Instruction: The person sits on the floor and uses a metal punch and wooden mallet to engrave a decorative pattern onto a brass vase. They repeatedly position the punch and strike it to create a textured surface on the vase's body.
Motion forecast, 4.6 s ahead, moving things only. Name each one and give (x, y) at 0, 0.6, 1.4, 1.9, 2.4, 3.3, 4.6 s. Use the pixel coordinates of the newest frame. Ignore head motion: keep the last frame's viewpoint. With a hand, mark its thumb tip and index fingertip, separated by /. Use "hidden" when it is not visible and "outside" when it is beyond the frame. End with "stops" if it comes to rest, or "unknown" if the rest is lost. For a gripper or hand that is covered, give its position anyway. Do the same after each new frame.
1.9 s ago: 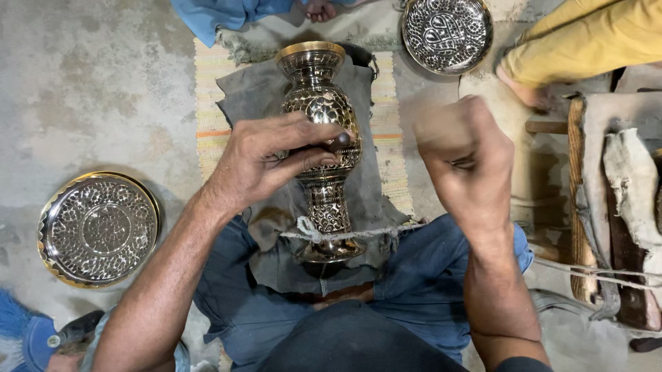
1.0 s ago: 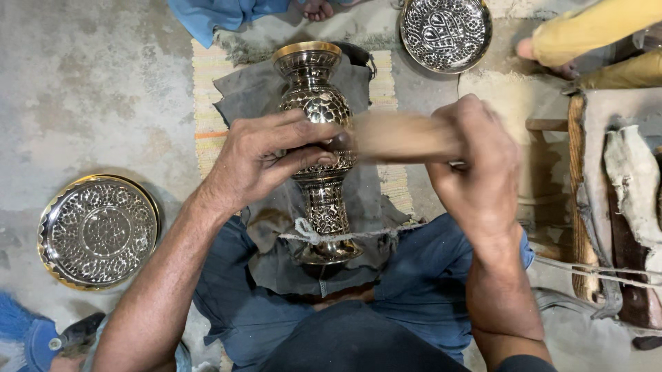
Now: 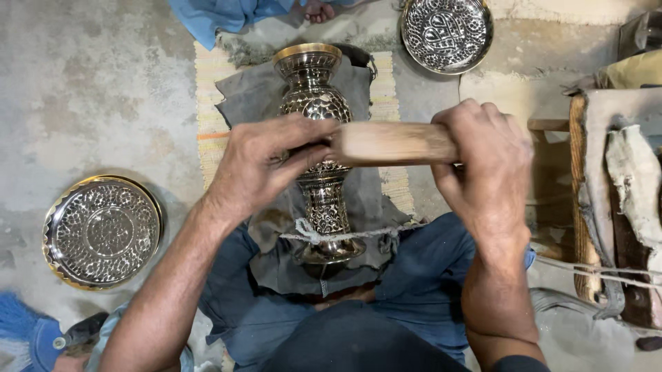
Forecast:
wooden mallet stick: (414, 144) (420, 131) (372, 141) (379, 98) (437, 92) (423, 100) (406, 102)
dark metal punch: (329, 141) (343, 140) (260, 125) (320, 139) hidden hidden hidden
left hand: (328, 155)/(334, 125) (335, 161)/(347, 133) (270, 126)/(270, 121) (331, 151)/(318, 125) (318, 150)/(306, 137) (324, 149)/(314, 140) (324, 148)/(317, 126)
right hand: (444, 147)/(444, 136) (409, 149)/(426, 110) (352, 154)/(350, 138) (363, 141)/(381, 123) (423, 70)/(432, 49) (443, 88)/(429, 74) (427, 101)/(432, 72)

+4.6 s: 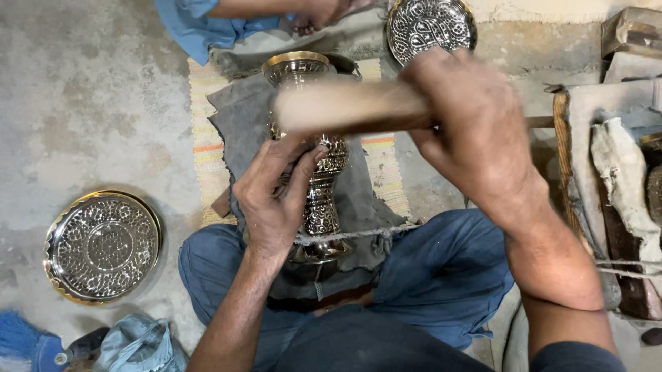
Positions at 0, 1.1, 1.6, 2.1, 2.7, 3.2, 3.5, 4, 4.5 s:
wooden mallet stick: (388, 106) (380, 78) (412, 116) (400, 108) (404, 129) (432, 110) (410, 113) (393, 136) (472, 84)
dark metal punch: hidden (305, 133) (311, 139) (317, 145) (320, 148) (323, 150) (323, 149) (322, 146) (321, 144)
left hand: (313, 154)/(305, 133) (313, 151)/(299, 130) (320, 164)/(314, 147) (318, 162)/(313, 135) (318, 167)/(314, 140) (321, 169)/(320, 139) (316, 170)/(316, 140) (320, 165)/(318, 141) (320, 162)/(319, 132)
right hand: (409, 104)/(410, 77) (401, 107)/(410, 66) (419, 84)/(422, 77) (409, 123)/(410, 103) (427, 124)/(430, 94) (410, 127)/(431, 99) (409, 137)/(420, 98) (412, 141)/(413, 116) (419, 111)/(431, 103)

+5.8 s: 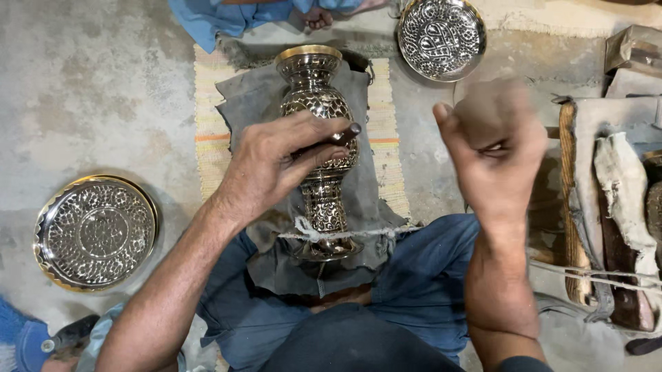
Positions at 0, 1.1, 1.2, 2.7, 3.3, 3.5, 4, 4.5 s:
wooden mallet stick: (484, 116) (410, 140) (448, 134) (404, 142) (471, 121) (485, 124) (466, 142) (412, 126)
dark metal punch: (341, 136) (339, 142) (346, 141) (337, 143) (354, 140) (356, 140) (356, 143) (297, 131)
left hand: (338, 158)/(345, 128) (339, 160)/(350, 132) (342, 160)/(353, 129) (338, 164)/(349, 139) (349, 162)/(359, 129) (352, 160)/(361, 128) (351, 164)/(364, 132) (311, 143)/(299, 116)
right hand: (442, 114)/(479, 92) (430, 158)/(437, 141) (431, 132)/(452, 128) (426, 151)/(431, 136) (421, 144)/(436, 135) (433, 144)/(439, 148) (429, 138)/(452, 134) (423, 153)/(438, 129)

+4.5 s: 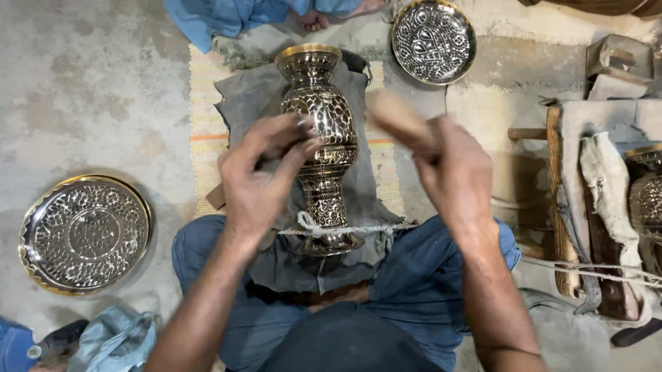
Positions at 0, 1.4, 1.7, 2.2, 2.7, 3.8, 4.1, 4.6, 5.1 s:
wooden mallet stick: (409, 126) (414, 102) (417, 104) (411, 109) (404, 111) (422, 108) (413, 113) (413, 108) (414, 118)
dark metal punch: (298, 128) hidden hidden hidden hidden hidden hidden (311, 143) (312, 153)
left hand: (311, 141)/(300, 114) (299, 160)/(288, 149) (297, 160)/(288, 147) (302, 159)/(294, 143) (299, 159)/(293, 146) (303, 153)/(299, 132) (297, 152)/(292, 126) (309, 161)/(306, 133) (308, 167)/(311, 144)
right hand: (419, 152)/(433, 129) (394, 93)/(396, 75) (401, 92)/(406, 73) (401, 95)/(406, 81) (399, 98)/(417, 89) (425, 98)/(419, 79) (415, 109)/(418, 89) (416, 122)/(428, 82) (412, 126)/(427, 105)

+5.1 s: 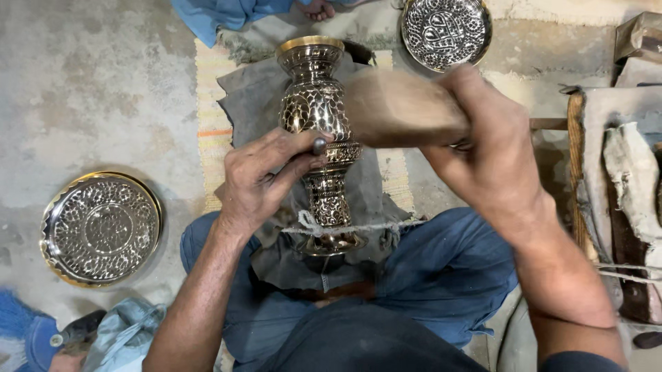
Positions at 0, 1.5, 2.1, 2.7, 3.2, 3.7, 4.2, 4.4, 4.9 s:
wooden mallet stick: (419, 112) (411, 140) (432, 160) (452, 162) (417, 163) (417, 162) (450, 161) (427, 158) (455, 160)
dark metal punch: (316, 149) (354, 148) (361, 153) stops
left hand: (312, 164)/(314, 140) (343, 167)/(355, 143) (351, 170)/(366, 140) (352, 169)/(369, 140) (348, 171)/(367, 144) (351, 171)/(368, 145) stops
right hand: (418, 121)/(433, 98) (413, 162)/(434, 132) (439, 162)/(456, 144) (428, 142)/(441, 144) (422, 147)/(433, 152) (431, 146)/(442, 148) (437, 151)/(462, 141) (442, 163)/(448, 151) (432, 158)/(455, 153)

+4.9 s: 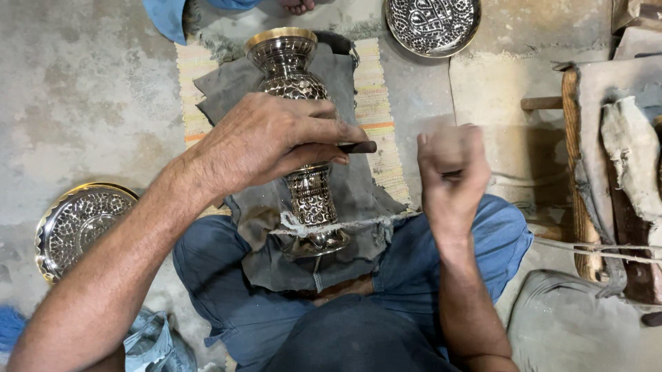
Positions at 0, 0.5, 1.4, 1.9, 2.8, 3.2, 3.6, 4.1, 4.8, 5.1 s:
wooden mallet stick: (447, 148) (431, 150) (435, 130) (519, 105) (401, 133) (441, 129) (475, 116) (469, 116) (422, 123) (478, 111)
dark metal punch: (350, 148) (348, 143) (337, 118) (343, 126) (337, 130) (344, 130) (344, 130) (347, 129) (350, 123) (349, 129)
left hand: (336, 162)/(355, 137) (341, 163)/(353, 135) (336, 140)/(342, 108) (338, 148)/(344, 116) (338, 151)/(345, 120) (337, 152)/(350, 120) (334, 152)/(346, 121) (340, 154)/(355, 120) (343, 144)/(350, 114) (343, 149)/(354, 118)
right hand: (423, 148)/(446, 140) (422, 149)/(431, 143) (422, 146)/(447, 123) (435, 113)/(454, 108) (415, 146)/(423, 131) (407, 135)/(423, 139) (417, 133)/(425, 139) (416, 135)/(421, 141) (424, 137)/(439, 122) (421, 126)/(430, 132)

